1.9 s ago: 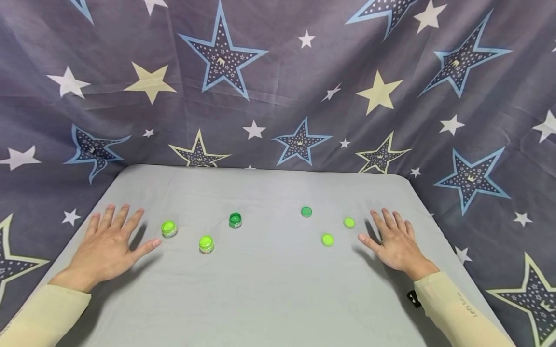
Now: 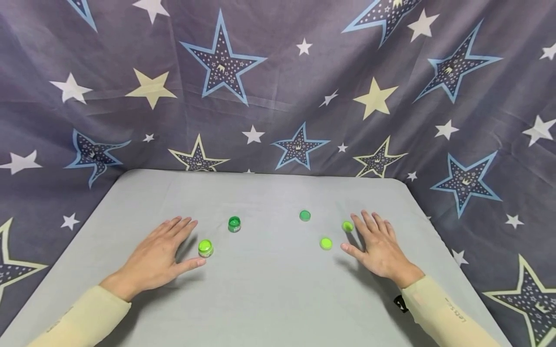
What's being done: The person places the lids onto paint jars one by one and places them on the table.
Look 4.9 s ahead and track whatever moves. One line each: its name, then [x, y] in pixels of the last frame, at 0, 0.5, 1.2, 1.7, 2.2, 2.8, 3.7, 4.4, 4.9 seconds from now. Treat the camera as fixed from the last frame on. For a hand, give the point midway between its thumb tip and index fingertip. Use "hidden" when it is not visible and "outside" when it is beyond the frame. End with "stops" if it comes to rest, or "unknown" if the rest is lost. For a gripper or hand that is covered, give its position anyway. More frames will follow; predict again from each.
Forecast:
lime green paint jar: [205, 248] [205, 248] [205, 248] [205, 248] [205, 248] [213, 250] [235, 260] [247, 262] [253, 262]
left hand: [195, 240] [199, 244] [200, 246] [203, 248] [203, 251] [212, 253] [234, 265] [244, 268] [250, 266]
right hand: [340, 228] [334, 231] [326, 235] [322, 236] [318, 238] [316, 241] [315, 244] [315, 243] [310, 243]

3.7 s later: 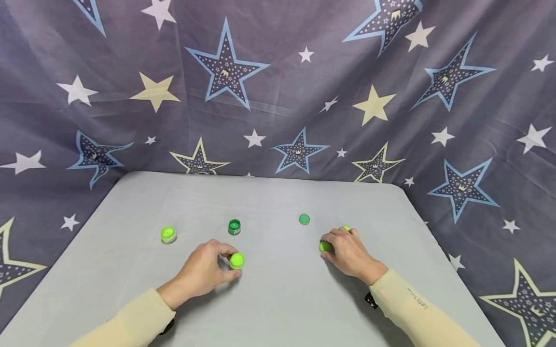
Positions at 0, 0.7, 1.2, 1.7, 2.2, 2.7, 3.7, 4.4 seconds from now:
lime green paint jar: [236, 261] [248, 263] [254, 264] [260, 264] [267, 266] [274, 268] [281, 271] [281, 271]
lime green jar lid: [325, 247] [324, 246] [320, 246] [313, 247] [307, 250] [303, 252] [286, 264] [285, 265]
left hand: [234, 267] [245, 270] [251, 268] [257, 269] [262, 270] [269, 271] [277, 273] [277, 277]
right hand: [315, 247] [315, 245] [310, 246] [304, 247] [297, 250] [293, 252] [276, 266] [274, 268]

